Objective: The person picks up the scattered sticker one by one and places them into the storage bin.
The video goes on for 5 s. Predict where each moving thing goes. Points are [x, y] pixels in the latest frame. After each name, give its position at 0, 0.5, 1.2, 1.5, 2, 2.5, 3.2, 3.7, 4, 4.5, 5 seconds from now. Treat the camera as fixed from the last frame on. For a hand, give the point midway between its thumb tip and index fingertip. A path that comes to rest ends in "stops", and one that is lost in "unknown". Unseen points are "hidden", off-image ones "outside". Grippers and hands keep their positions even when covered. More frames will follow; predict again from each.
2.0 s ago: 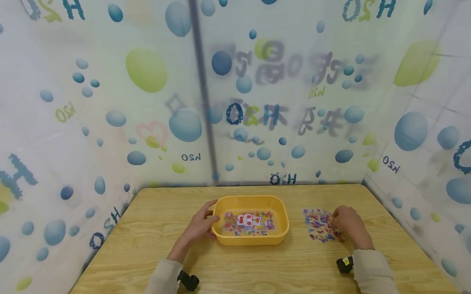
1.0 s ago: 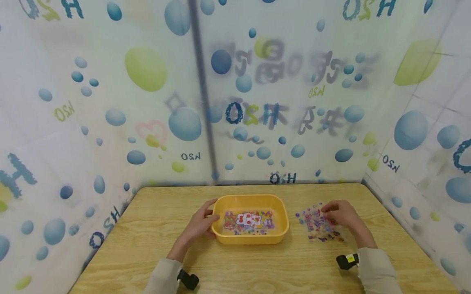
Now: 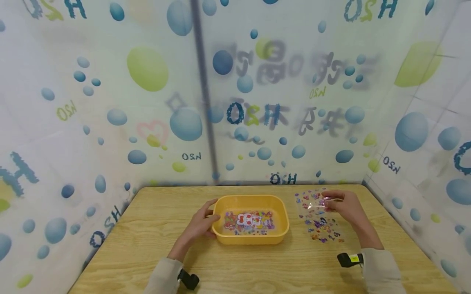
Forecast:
clear sticker sheet with small pink and blue stickers: [312, 204] [302, 204] [267, 208] [257, 213] [250, 219] stops
right hand: [320, 199] [309, 197] [268, 198] [258, 203] [254, 208] [256, 212] [254, 213] [255, 216] [256, 219] [254, 220] [258, 213]

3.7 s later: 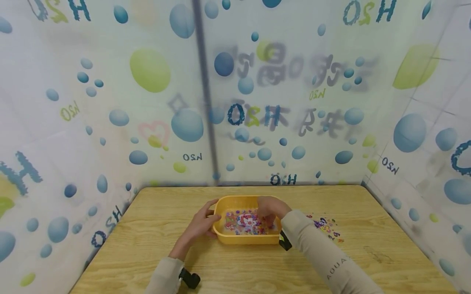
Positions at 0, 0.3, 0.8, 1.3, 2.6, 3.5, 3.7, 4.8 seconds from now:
right hand: [256, 216] [256, 219] [255, 220] [258, 213] [313, 210] [324, 226] [323, 225] [322, 220]

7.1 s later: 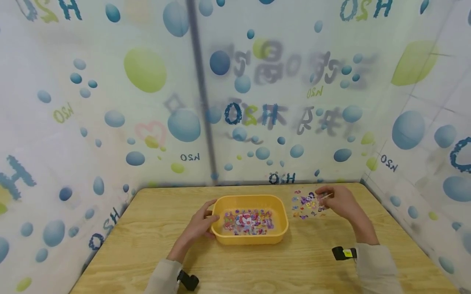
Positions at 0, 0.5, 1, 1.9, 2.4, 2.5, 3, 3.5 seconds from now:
clear sticker sheet with purple and yellow cartoon stickers: [309, 205] [281, 201] [259, 212] [250, 220] stops
right hand: [314, 198] [285, 193] [264, 200] [249, 210] [254, 216] stops

